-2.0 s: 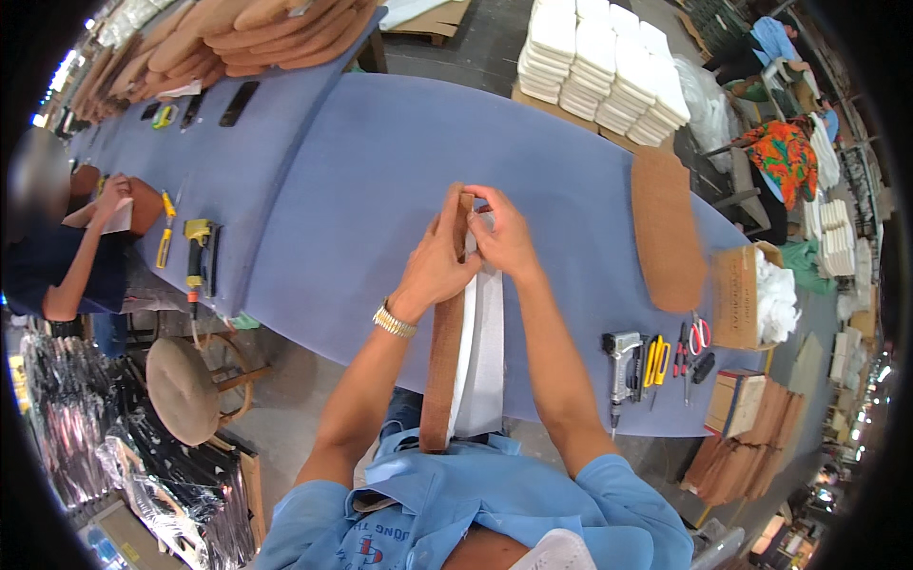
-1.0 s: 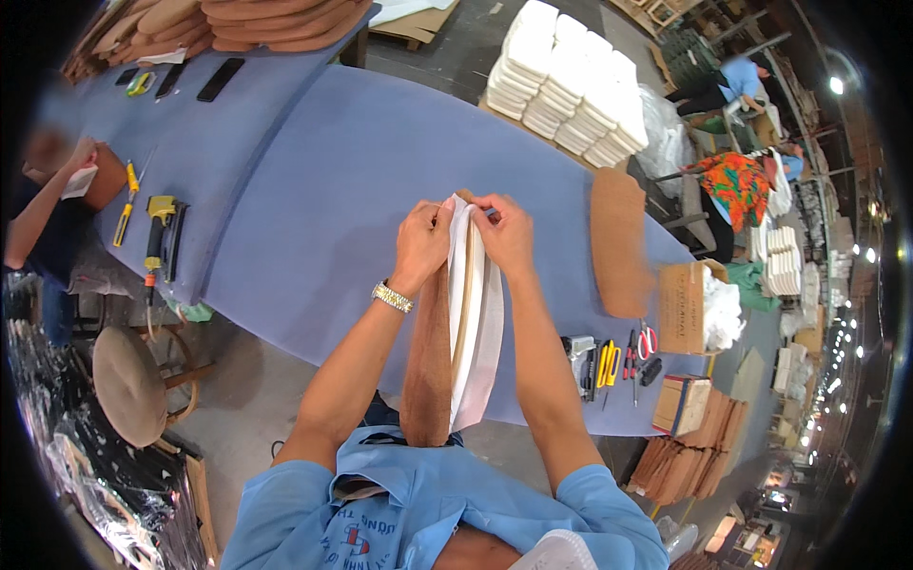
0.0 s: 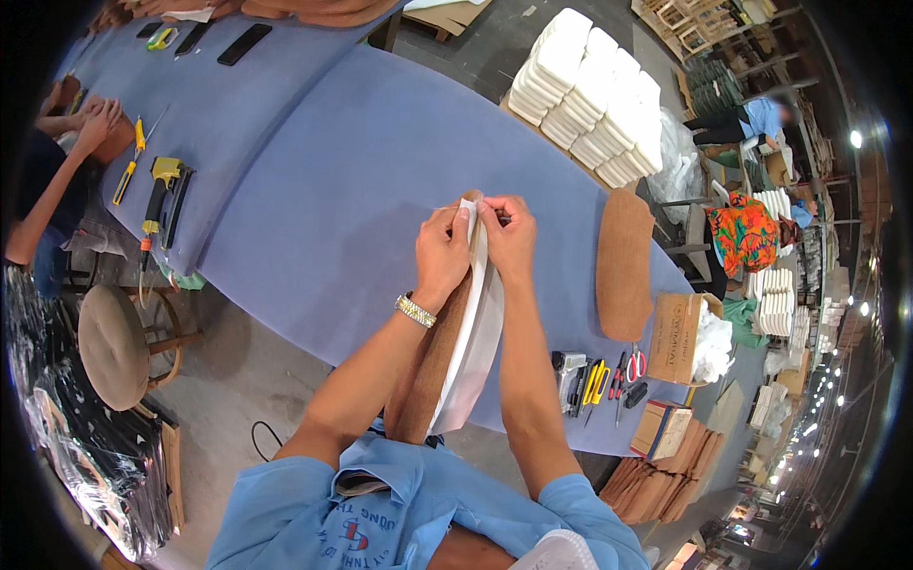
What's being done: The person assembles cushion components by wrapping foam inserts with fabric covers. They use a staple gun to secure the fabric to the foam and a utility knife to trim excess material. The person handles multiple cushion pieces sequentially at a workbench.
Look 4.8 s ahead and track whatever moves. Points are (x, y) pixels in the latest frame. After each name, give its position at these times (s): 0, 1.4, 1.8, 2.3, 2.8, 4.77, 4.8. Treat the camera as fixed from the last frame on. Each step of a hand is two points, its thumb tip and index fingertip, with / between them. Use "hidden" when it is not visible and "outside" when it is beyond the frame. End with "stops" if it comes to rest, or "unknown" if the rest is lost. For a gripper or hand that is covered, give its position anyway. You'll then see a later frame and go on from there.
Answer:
brown fabric cushion with white lining: (448, 325) (451, 295) (467, 292) (470, 283) (470, 292) (465, 257) (465, 257)
silver pneumatic staple gun: (568, 376) (568, 376) (568, 376) (569, 380) (587, 331) (546, 248) (546, 248)
left hand: (463, 213)/(471, 213) (471, 197)/(487, 210) (491, 224)/(497, 205) (492, 236)/(494, 196) (496, 246)/(498, 200) (501, 254)/(505, 194) (501, 254)/(506, 195)
right hand: (482, 207)/(485, 205) (477, 236)/(478, 243) (515, 292)/(522, 283) (559, 396)/(586, 371) (570, 341)/(585, 322) (546, 264)/(523, 218) (547, 264)/(523, 218)

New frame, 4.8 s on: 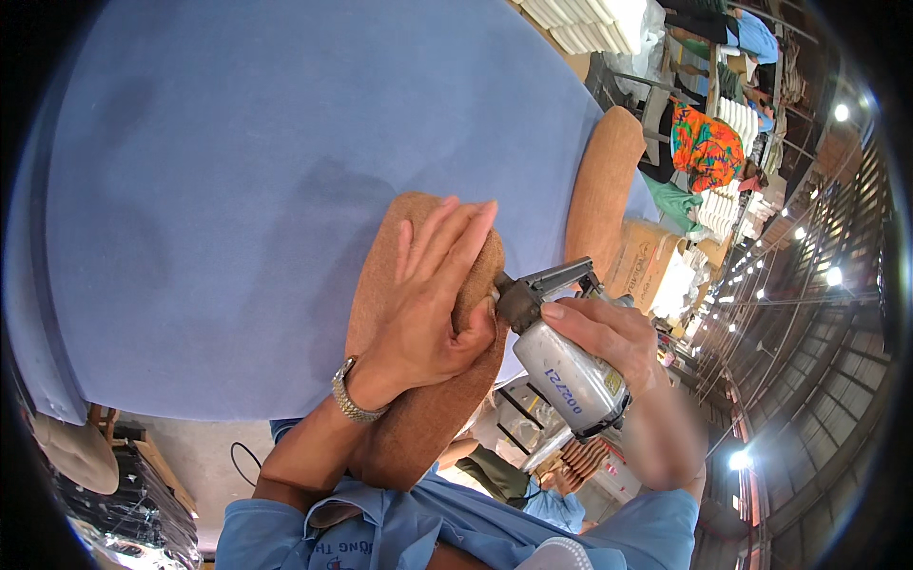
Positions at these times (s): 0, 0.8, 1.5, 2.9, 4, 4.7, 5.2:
brown fabric cushion with white lining: (422, 349) (421, 346) (420, 344) (407, 318) outside outside (515, 566)
silver pneumatic staple gun: (562, 349) (559, 321) (541, 319) (538, 354) (471, 336) stops
left hand: (474, 309)/(489, 203) (488, 232)/(502, 202) (502, 183)/(460, 229) (459, 102)/(450, 136) outside outside outside
right hand: (556, 363)/(537, 310) (550, 342)/(526, 267) (532, 338)/(511, 255) (512, 348)/(542, 292) outside outside outside

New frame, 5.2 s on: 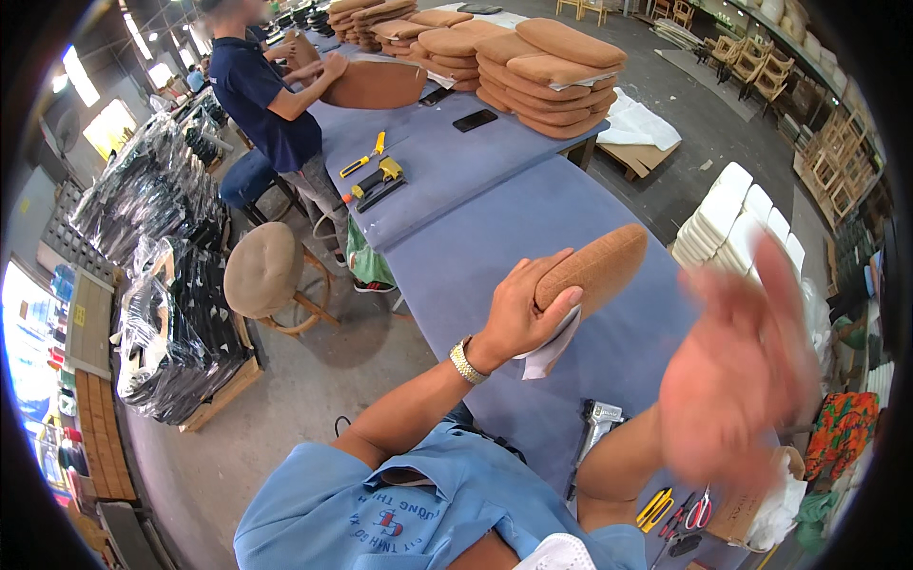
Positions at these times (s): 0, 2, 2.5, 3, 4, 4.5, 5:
brown fabric cushion with white lining: (588, 285) (588, 283) (583, 287) (571, 306) (542, 332) (503, 300) (460, 299)
left hand: (577, 294)/(565, 253) (579, 276)/(577, 236) (571, 280)/(563, 237) (578, 295)/(568, 248) (575, 297)/(567, 226) (495, 274)/(512, 224) (392, 263)/(409, 236)

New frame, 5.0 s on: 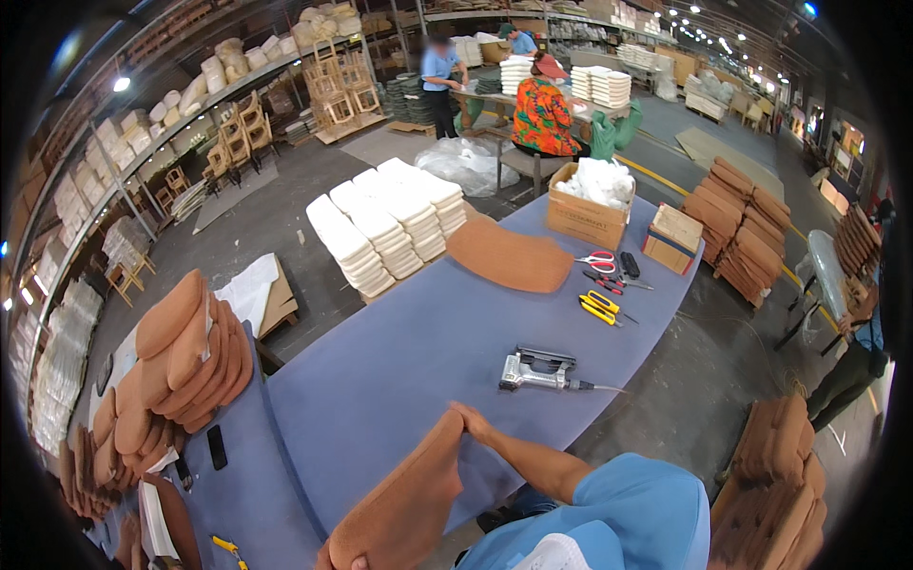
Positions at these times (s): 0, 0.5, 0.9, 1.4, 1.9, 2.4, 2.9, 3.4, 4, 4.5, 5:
brown fabric cushion with white lining: (399, 502) (446, 451) (453, 427) (420, 450) (421, 520) (399, 498) (429, 455) (436, 418) (462, 420) (467, 405) (468, 383)
left hand: (364, 555)/(335, 538) (402, 536)/(374, 517) (456, 447)/(425, 428) (382, 480)/(366, 456) (367, 483)/(374, 477) (365, 455)/(375, 461) (364, 403)/(373, 377) (458, 480)/(437, 471) (453, 429)/(454, 434) (462, 424)/(460, 423) (465, 401)/(469, 406)
right hand: (453, 401)/(440, 415) (489, 320)/(476, 337) (383, 397)/(403, 397) (429, 408)/(437, 401) (399, 513)/(399, 480) (436, 490)/(443, 483) (458, 437)/(470, 441) (464, 429)/(465, 436) (450, 364)/(450, 379) (447, 330)/(441, 343) (445, 319)/(439, 330)

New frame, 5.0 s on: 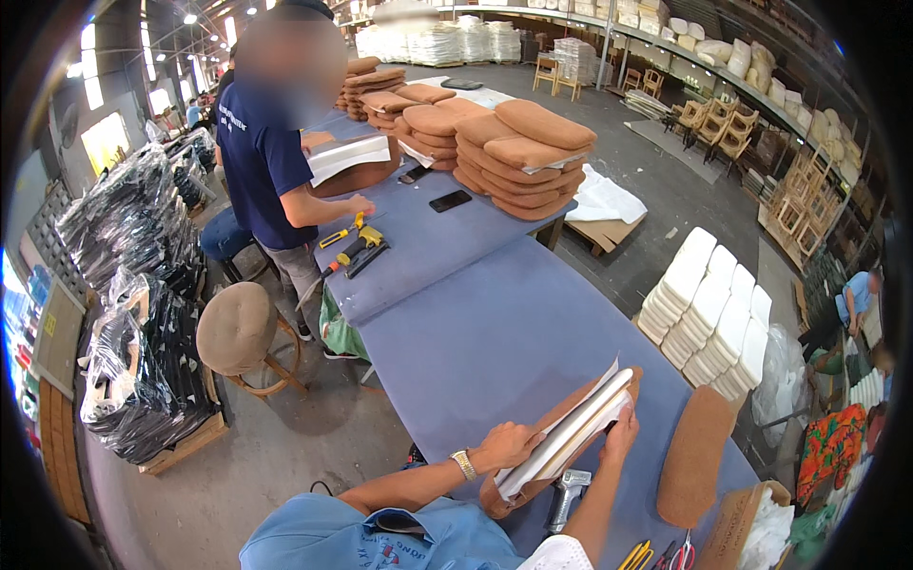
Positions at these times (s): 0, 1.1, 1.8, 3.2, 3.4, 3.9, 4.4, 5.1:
brown fabric cushion with white lining: (562, 436) (555, 436) (568, 452) (591, 423) (593, 421) (589, 406) (579, 406) (588, 408)
left hand: (543, 435)/(537, 439) (537, 437)/(533, 439) (575, 424)/(576, 415) (627, 381)/(628, 385) (619, 383)/(619, 390) (599, 379)/(599, 387) (584, 369)/(582, 380) (616, 378)/(625, 382)
right hand: (628, 403)/(616, 400) (627, 381)/(619, 377) (628, 402)/(621, 394) (632, 386)/(625, 395) (619, 386)/(619, 394) (632, 387)/(622, 377) (598, 376)/(606, 368) (594, 396)/(614, 390)

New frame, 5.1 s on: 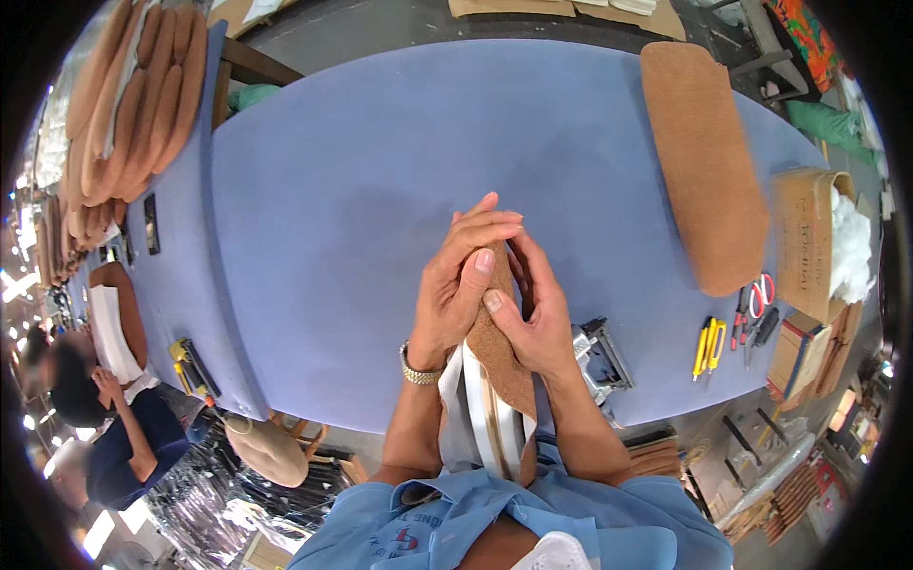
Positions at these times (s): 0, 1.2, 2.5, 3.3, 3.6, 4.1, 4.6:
brown fabric cushion with white lining: (489, 363) (494, 361) (494, 346) (559, 325) (551, 335) (562, 300) (424, 489)
silver pneumatic staple gun: (599, 362) (603, 343) (564, 303) (561, 230) (546, 236) (556, 207) (586, 279)
left hand: (489, 252)/(513, 232) (516, 303)/(510, 218) (513, 285)/(508, 196) (533, 151)/(540, 190) (522, 153)/(529, 186) (523, 136)/(540, 167) (377, 501)/(426, 458)
right hand: (484, 298)/(508, 229) (586, 363)/(570, 282) (567, 348)/(520, 239) (578, 266)/(519, 199) (566, 269)/(501, 206) (575, 246)/(530, 189) (584, 286)/(590, 257)

